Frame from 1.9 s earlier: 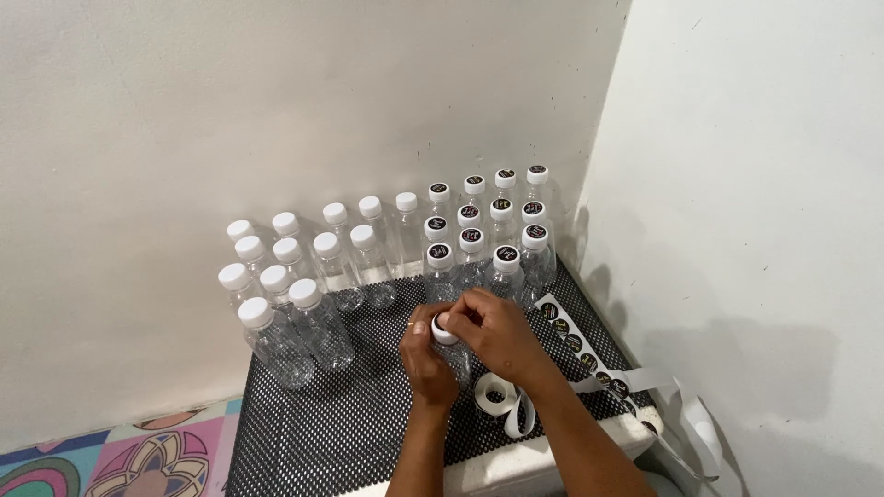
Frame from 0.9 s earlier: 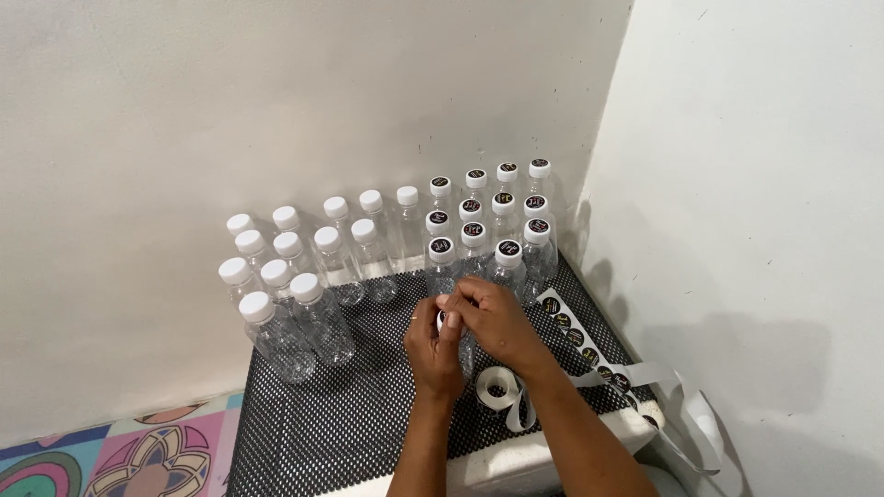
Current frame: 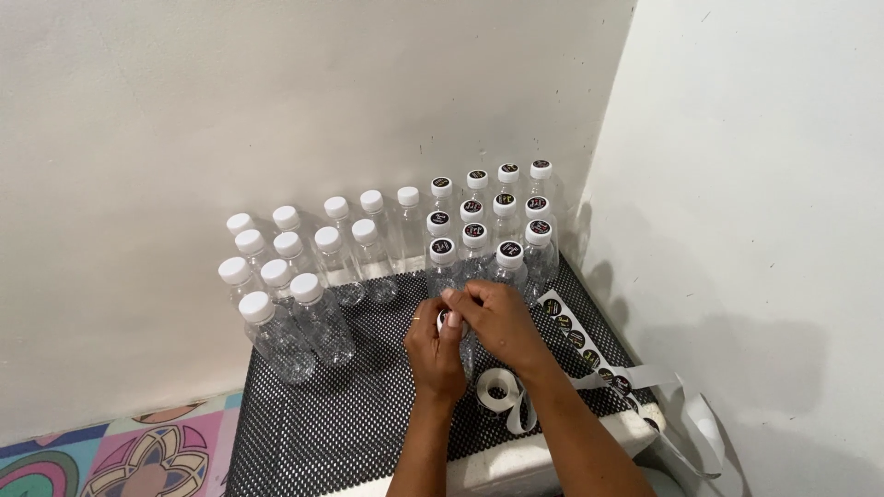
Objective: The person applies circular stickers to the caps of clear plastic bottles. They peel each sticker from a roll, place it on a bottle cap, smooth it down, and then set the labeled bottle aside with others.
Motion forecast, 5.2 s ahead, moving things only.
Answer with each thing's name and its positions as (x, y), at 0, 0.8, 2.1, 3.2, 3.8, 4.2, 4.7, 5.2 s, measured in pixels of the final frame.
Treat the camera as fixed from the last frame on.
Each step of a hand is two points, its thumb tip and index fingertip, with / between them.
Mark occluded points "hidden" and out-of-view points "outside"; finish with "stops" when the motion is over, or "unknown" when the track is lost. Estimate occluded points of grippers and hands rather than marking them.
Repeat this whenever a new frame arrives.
left hand: (449, 313)/(462, 309) (446, 316)/(462, 314) (444, 318)/(464, 313) (425, 321)/(463, 313) (429, 325)/(465, 319) (451, 322)/(466, 322) (419, 331)/(467, 319) (423, 327)/(466, 316)
right hand: (448, 293)/(460, 323) (455, 289)/(463, 326) (475, 304)/(459, 328) (452, 311)/(454, 333) (446, 321)/(463, 331) (447, 297)/(461, 331) (430, 315)/(460, 329) (459, 324)/(462, 332)

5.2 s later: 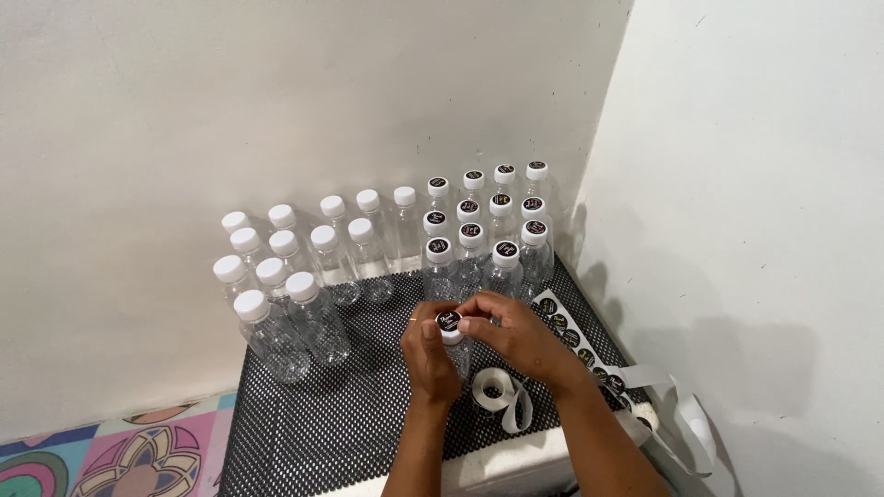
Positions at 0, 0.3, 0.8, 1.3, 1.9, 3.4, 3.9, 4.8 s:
left hand: (418, 322)/(461, 313) (437, 320)/(458, 316) (429, 322)/(461, 314) (424, 321)/(462, 318) (446, 316)/(461, 320) (439, 320)/(458, 324) (433, 325)/(460, 315) (428, 326)/(464, 319)
right hand: (455, 320)/(457, 329) (441, 299)/(461, 328) (451, 318)/(466, 333) (446, 316)/(463, 331) (453, 298)/(469, 328) (439, 301)/(449, 333) (437, 330)/(444, 332) (447, 315)/(464, 337)

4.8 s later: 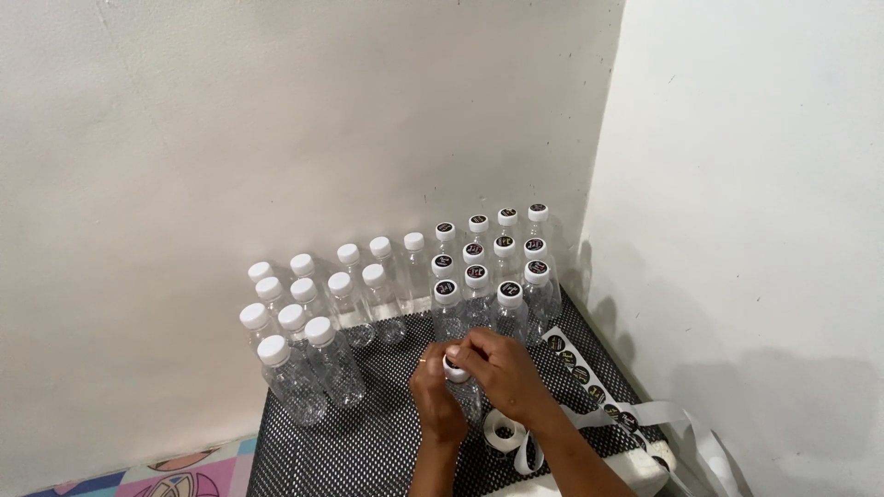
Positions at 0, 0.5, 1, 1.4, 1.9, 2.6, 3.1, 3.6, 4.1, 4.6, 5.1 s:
clear plastic bottle with white cap: (464, 389) (461, 387) (474, 391) (474, 407) (461, 422) (445, 430) (430, 396) (437, 393) stops
clear plastic bottle with black sticker on cap: (543, 294) (543, 294) (543, 294) (543, 294) (543, 294) (543, 294) (543, 294) (543, 294) (543, 294) (580, 330) (594, 325)
roll of round black stickers on white backing strip: (595, 393) (595, 393) (595, 393) (595, 393) (595, 393) (595, 393) (595, 393) (595, 393) (547, 381) (567, 393) (564, 388)
left hand: (432, 360)/(468, 353) (437, 369)/(471, 351) (449, 371)/(476, 352) (443, 378)/(475, 362) (464, 383)/(472, 375) (477, 394)/(470, 383) (490, 345)/(463, 339) (477, 358)/(440, 328) (527, 405)/(531, 394) (548, 376)/(556, 362) (537, 393)/(554, 358)
right hand: (451, 349)/(468, 370) (458, 355)/(463, 370) (460, 365)/(468, 374) (505, 351)/(489, 381) (468, 361)/(467, 379) (500, 363)/(494, 389) (606, 394)/(598, 409) (609, 415)/(607, 403) (546, 378)/(531, 342) (564, 382)/(551, 355) (571, 389)/(558, 362)

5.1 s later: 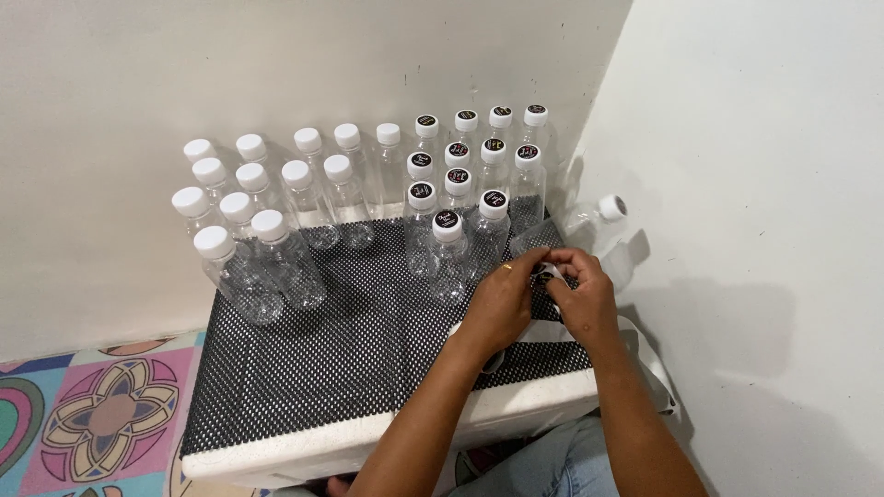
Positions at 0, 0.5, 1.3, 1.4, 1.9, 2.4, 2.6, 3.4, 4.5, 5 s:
roll of round black stickers on white backing strip: (548, 283) (554, 293) (566, 326) (566, 329) (562, 333) (555, 320) (551, 309) (552, 318) (557, 343) (555, 332)
round black sticker: hidden hidden hidden hidden hidden hidden (546, 309) (545, 319) (533, 335) (534, 321)
left hand: (522, 286)/(544, 253) (539, 293)/(557, 265) (539, 300)/(552, 275) (541, 301)/(552, 280) (544, 299)/(555, 296) (511, 294)/(517, 286) (509, 309)/(519, 286) (526, 328)/(534, 324) (523, 335)/(523, 339) (523, 340)/(542, 327)
right hand: (554, 285)/(545, 260) (564, 297)/(557, 271) (562, 311)/(568, 275) (560, 311)/(566, 271) (552, 316)/(560, 269) (553, 334)/(561, 288) (557, 329)/(565, 282) (563, 339)/(565, 285) (546, 349)/(547, 309) (544, 348)/(558, 290)

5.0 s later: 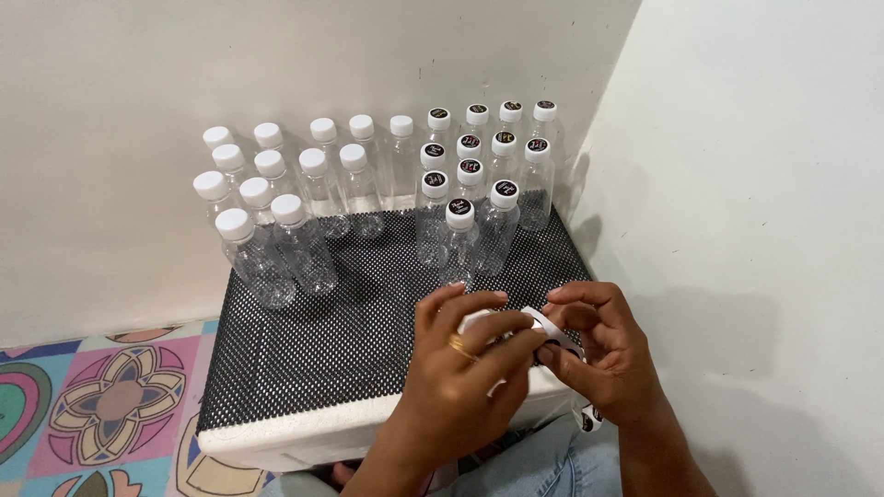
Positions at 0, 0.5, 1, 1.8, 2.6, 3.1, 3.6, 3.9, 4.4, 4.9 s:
roll of round black stickers on white backing strip: (555, 338) (555, 343) (556, 356) (552, 356) (547, 349) (543, 349) (548, 296) (555, 311) (573, 307) (573, 307)
round black sticker: (535, 327) (532, 332) (531, 344) (526, 348) (516, 343) (502, 336) (330, 295) (272, 320) (277, 343) (318, 385)
left hand: (524, 347)/(543, 334) (526, 334)/(520, 349) (523, 351)/(519, 354) (517, 350)/(521, 358) (506, 334)/(506, 345) (495, 326)/(500, 339) (322, 307)/(321, 297) (255, 323)/(269, 320) (262, 349)/(273, 347) (307, 388)/(318, 384)
right hand: (544, 354)/(559, 296) (545, 353)/(545, 305) (542, 363)/(538, 317) (537, 364)/(533, 307) (529, 357)/(534, 311) (529, 363)/(534, 317) (547, 287)/(543, 263) (534, 263)/(535, 278) (428, 229)/(432, 215) (294, 237)/(295, 185)

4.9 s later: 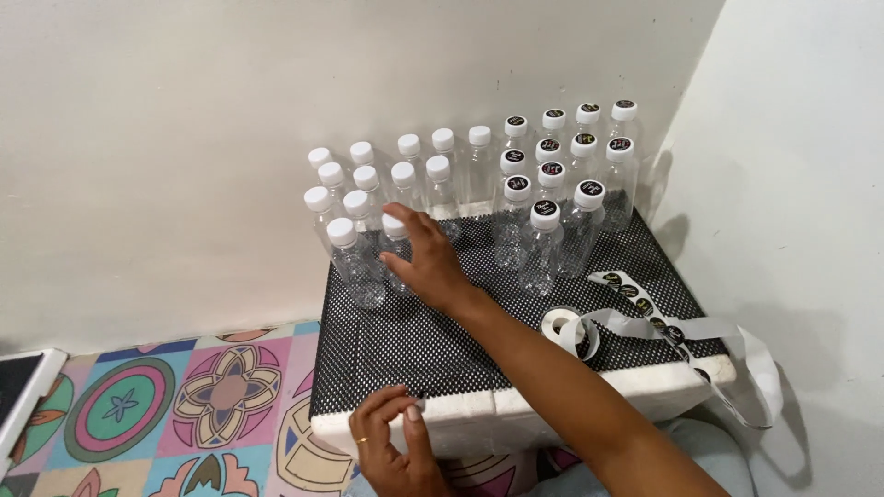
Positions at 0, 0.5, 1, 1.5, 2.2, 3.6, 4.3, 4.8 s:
clear plastic bottle with white cap: (398, 254) (490, 298) (507, 297) (507, 299) (508, 298) (505, 306) (505, 307) (499, 311)
round black sticker: (417, 405) (485, 261) (504, 263) (506, 265) (509, 266) (507, 273) (518, 244) (501, 272)
left hand: (409, 408)/(417, 403) (471, 265)/(476, 265) (494, 268)/(500, 264) (499, 270)/(503, 266) (507, 278)/(507, 269) (510, 296)/(497, 264) stops
right hand: (385, 258)/(386, 209) (473, 318)/(487, 240) (490, 315)/(505, 238) (495, 316)/(507, 238) (490, 316)/(507, 252) (516, 293)/(504, 273) (523, 240)/(520, 240) (506, 272)/(499, 262)

